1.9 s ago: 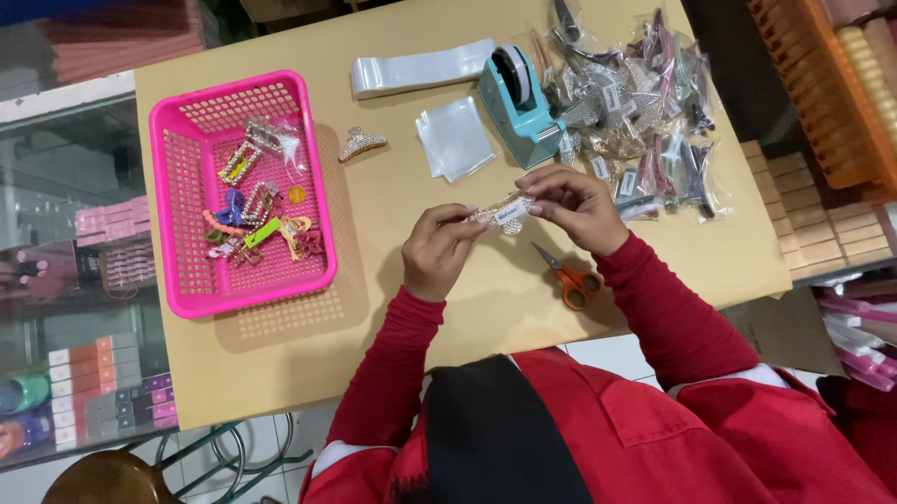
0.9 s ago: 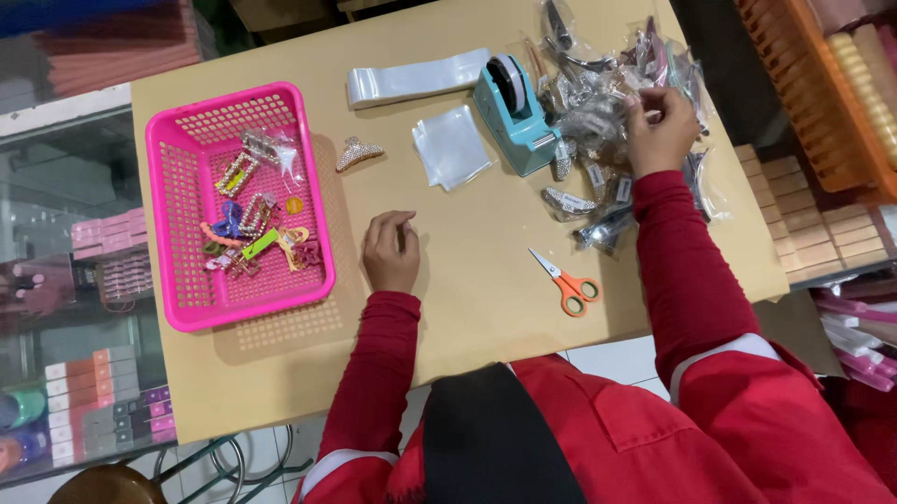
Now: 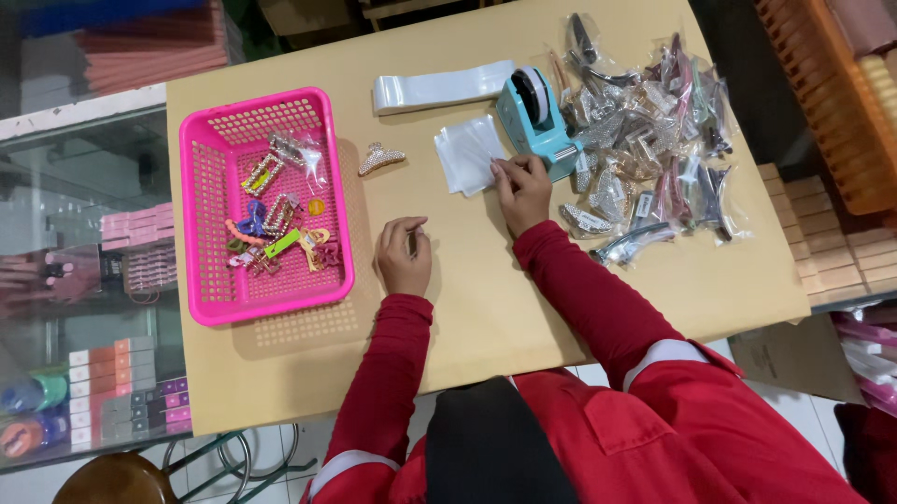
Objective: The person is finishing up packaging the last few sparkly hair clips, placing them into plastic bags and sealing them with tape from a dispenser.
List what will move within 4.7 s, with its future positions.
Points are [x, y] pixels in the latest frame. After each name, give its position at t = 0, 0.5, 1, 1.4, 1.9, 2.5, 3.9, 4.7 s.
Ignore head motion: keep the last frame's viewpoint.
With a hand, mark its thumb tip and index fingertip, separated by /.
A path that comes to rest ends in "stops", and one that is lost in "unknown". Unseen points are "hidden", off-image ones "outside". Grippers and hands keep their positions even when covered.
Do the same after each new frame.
gold rhinestone hair claw clip: [380, 160] [380, 160] [371, 156] [437, 178] [512, 205] [498, 236] [497, 249] [494, 261]
small clear plastic bag: [474, 154] [442, 219] [398, 220] [421, 226] [470, 232] [488, 250] [494, 256] [496, 268]
left hand: [416, 234]/[426, 226] [414, 225]/[416, 221] [394, 225]/[385, 217] [403, 221]/[401, 216] [456, 229]/[444, 223] [481, 247]/[474, 227] [494, 247]/[487, 227] [494, 231]/[492, 224]
right hand: [496, 164]/[494, 160] [459, 199]/[456, 196] [395, 176]/[389, 170] [446, 169]/[446, 160] [530, 185]/[524, 165] [502, 217]/[497, 196] [499, 226]/[498, 210] [496, 254]/[489, 228]

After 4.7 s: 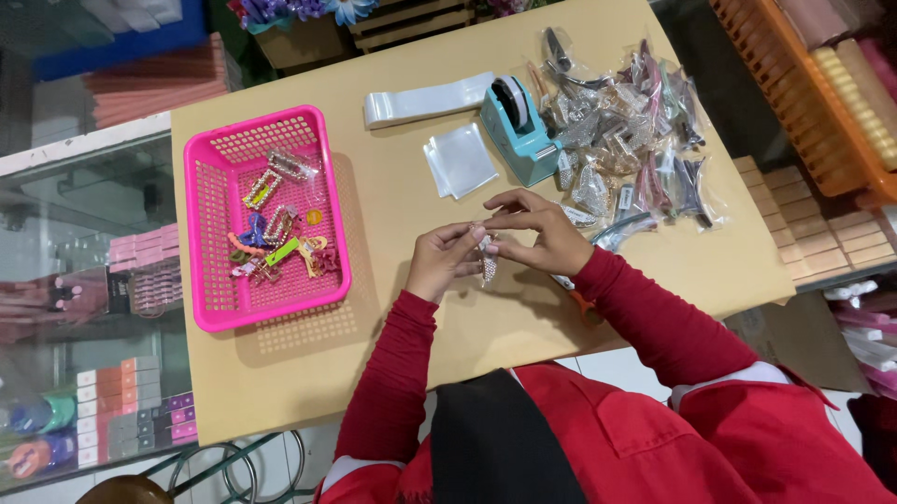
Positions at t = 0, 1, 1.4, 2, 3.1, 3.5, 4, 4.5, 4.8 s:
gold rhinestone hair claw clip: [485, 252] [483, 248] [481, 244] [478, 245] [487, 232] [487, 227] [495, 230] [492, 229] [491, 240]
small clear plastic bag: [485, 255] [485, 253] [482, 250] [481, 248] [489, 232] [488, 229] [495, 230] [492, 230] [491, 240]
left hand: [485, 228]/[483, 223] [489, 238]/[483, 225] [487, 230]/[480, 217] [483, 232]/[477, 220] [470, 227]/[467, 218] [471, 224]/[471, 220] [487, 236]/[482, 229] [482, 234]/[479, 234] [475, 241]/[472, 241]
right hand: [487, 247]/[479, 223] [498, 242]/[484, 224] [494, 244]/[489, 229] [497, 236]/[494, 212] [506, 215]/[508, 209] [507, 211]/[505, 199] [515, 216]/[512, 214] [513, 219]/[513, 216] [509, 227]/[516, 231]

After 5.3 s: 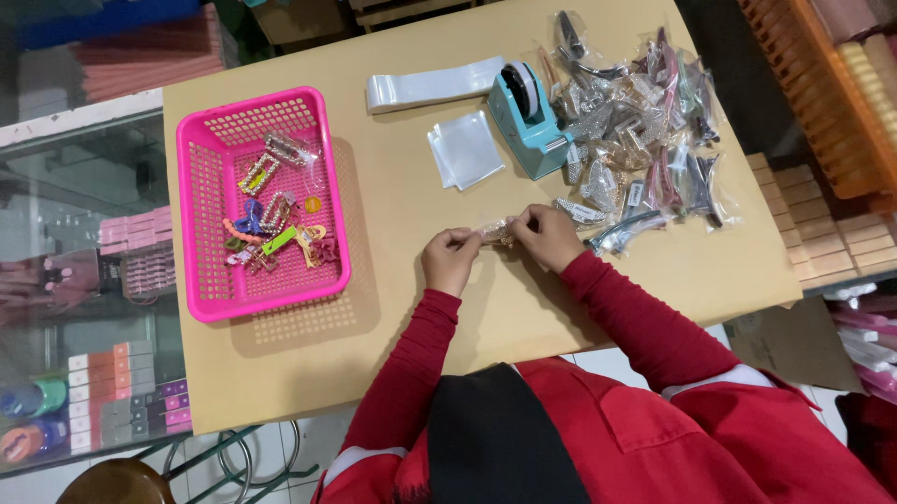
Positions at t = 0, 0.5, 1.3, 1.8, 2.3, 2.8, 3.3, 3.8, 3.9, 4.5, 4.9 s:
gold rhinestone hair claw clip: [495, 231] [494, 223] [500, 232] [504, 233] [507, 218] [490, 224] [491, 215] [495, 248] [498, 248] [503, 253] [506, 250]
small clear plastic bag: [495, 231] [494, 223] [501, 226] [503, 224] [505, 216] [493, 222] [493, 215] [499, 248] [502, 249] [513, 254] [512, 253]
left hand: [477, 241]/[472, 237] [480, 229]/[472, 235] [490, 241]/[464, 228] [482, 229]/[458, 212] [501, 232]/[491, 214] [481, 226]/[475, 216] [508, 236]/[483, 206] [505, 242]/[499, 216] [502, 234]/[497, 209] [505, 245]/[498, 232] [501, 240]/[490, 200]
right hand: [509, 225]/[519, 234] [513, 230]/[521, 240] [512, 243]/[529, 223] [503, 241]/[509, 204] [512, 223]/[526, 191] [509, 219]/[510, 195] [502, 223]/[507, 207] [506, 226]/[499, 207] [512, 222]/[506, 206] [532, 229]/[519, 224] [523, 239]/[518, 223]

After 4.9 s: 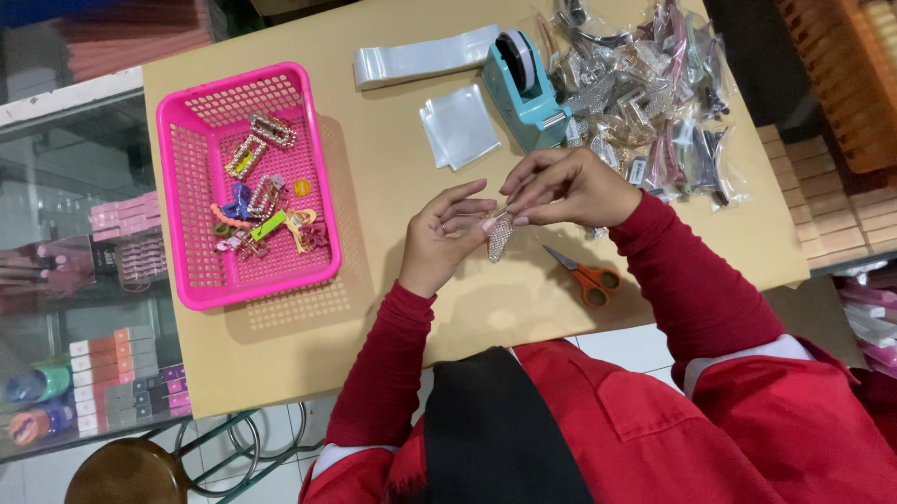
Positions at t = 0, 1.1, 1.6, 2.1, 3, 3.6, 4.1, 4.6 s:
gold rhinestone hair claw clip: [499, 234] [487, 208] [481, 207] [474, 199] [467, 183] [467, 179] [465, 179] [492, 198]
small clear plastic bag: [506, 237] [495, 202] [489, 201] [482, 192] [474, 178] [474, 175] [473, 176] [496, 193]
piece of clear tape: hidden hidden [545, 110] [557, 132] [484, 187] [477, 179] hidden hidden
left hand: [495, 223]/[483, 181] [474, 215]/[474, 206] [467, 213]/[467, 204] [462, 210]/[459, 195] [466, 204]/[455, 190] [476, 205]/[460, 191] [467, 205]/[457, 189] [484, 218]/[477, 207]
right hand: [517, 222]/[512, 206] [552, 111]/[555, 102] [553, 104]/[555, 111] [559, 133]/[560, 141] [490, 184]/[495, 137] [485, 178]/[502, 160] [471, 186]/[518, 129] [511, 150]/[514, 129]

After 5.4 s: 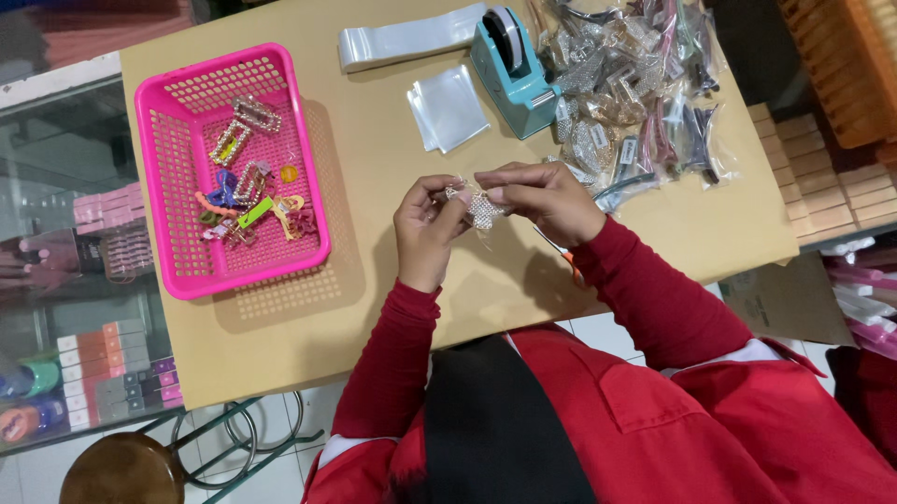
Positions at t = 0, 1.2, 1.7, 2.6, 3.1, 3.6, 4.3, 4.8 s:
gold rhinestone hair claw clip: [478, 207] [491, 205] [510, 236] [483, 196] [462, 185] [451, 166] [451, 161] [462, 167]
small clear plastic bag: [479, 211] [492, 211] [512, 237] [487, 199] [466, 187] [455, 166] [455, 160] [464, 167]
piece of clear tape: hidden hidden hidden [536, 80] [544, 102] [531, 113] [476, 150] [480, 171]
left hand: [466, 194]/[458, 181] [467, 202]/[469, 198] [496, 243]/[500, 228] [483, 222]/[475, 205] [463, 207]/[455, 190] [462, 194]/[442, 172] [462, 188]/[440, 170] [467, 189]/[463, 176]
right hand: [489, 197]/[480, 176] [511, 187]/[495, 186] [514, 215]/[504, 216] [539, 82]/[543, 91] [554, 101]/[552, 105] [531, 118]/[532, 116] [475, 170]/[493, 126] [474, 189]/[499, 124]

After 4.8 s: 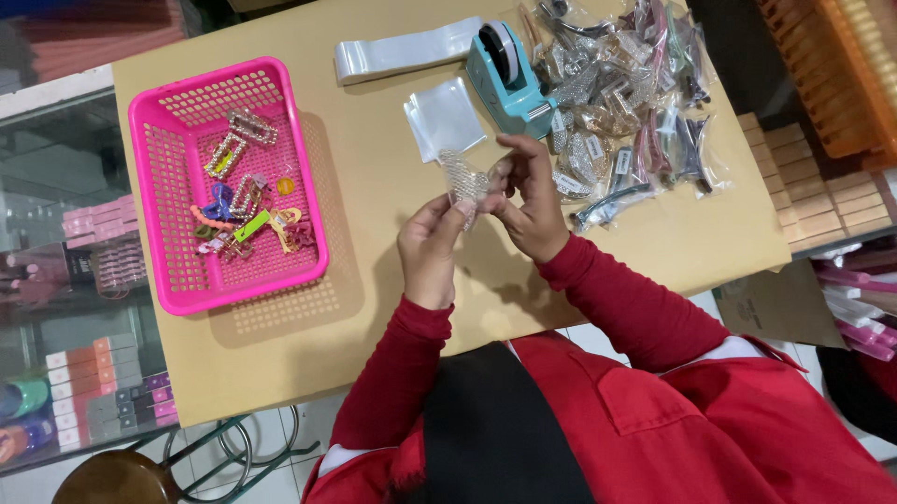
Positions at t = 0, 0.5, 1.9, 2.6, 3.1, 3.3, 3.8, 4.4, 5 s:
gold rhinestone hair claw clip: [464, 179] [467, 185] [485, 204] [489, 212] [493, 196] [491, 199] stops
small clear plastic bag: [467, 179] [468, 187] [486, 204] [490, 212] [493, 196] [491, 199] stops
piece of clear tape: hidden hidden hidden hidden hidden hidden hidden [535, 92] [545, 119]
left hand: [470, 201]/[465, 188] [472, 206]/[469, 197] [483, 227]/[482, 212] [487, 236]/[489, 223] [486, 214]/[479, 192] [485, 213]/[476, 189] [468, 210]/[474, 200] [471, 212]/[472, 203] [475, 211]/[475, 193]
right hand: [477, 201]/[501, 136] [479, 216]/[474, 178] [510, 210]/[511, 201] [505, 211]/[507, 189] [492, 203]/[495, 175] [491, 204]/[495, 177] [551, 88]/[553, 92] [540, 90]/[544, 99] [547, 120]/[547, 128]

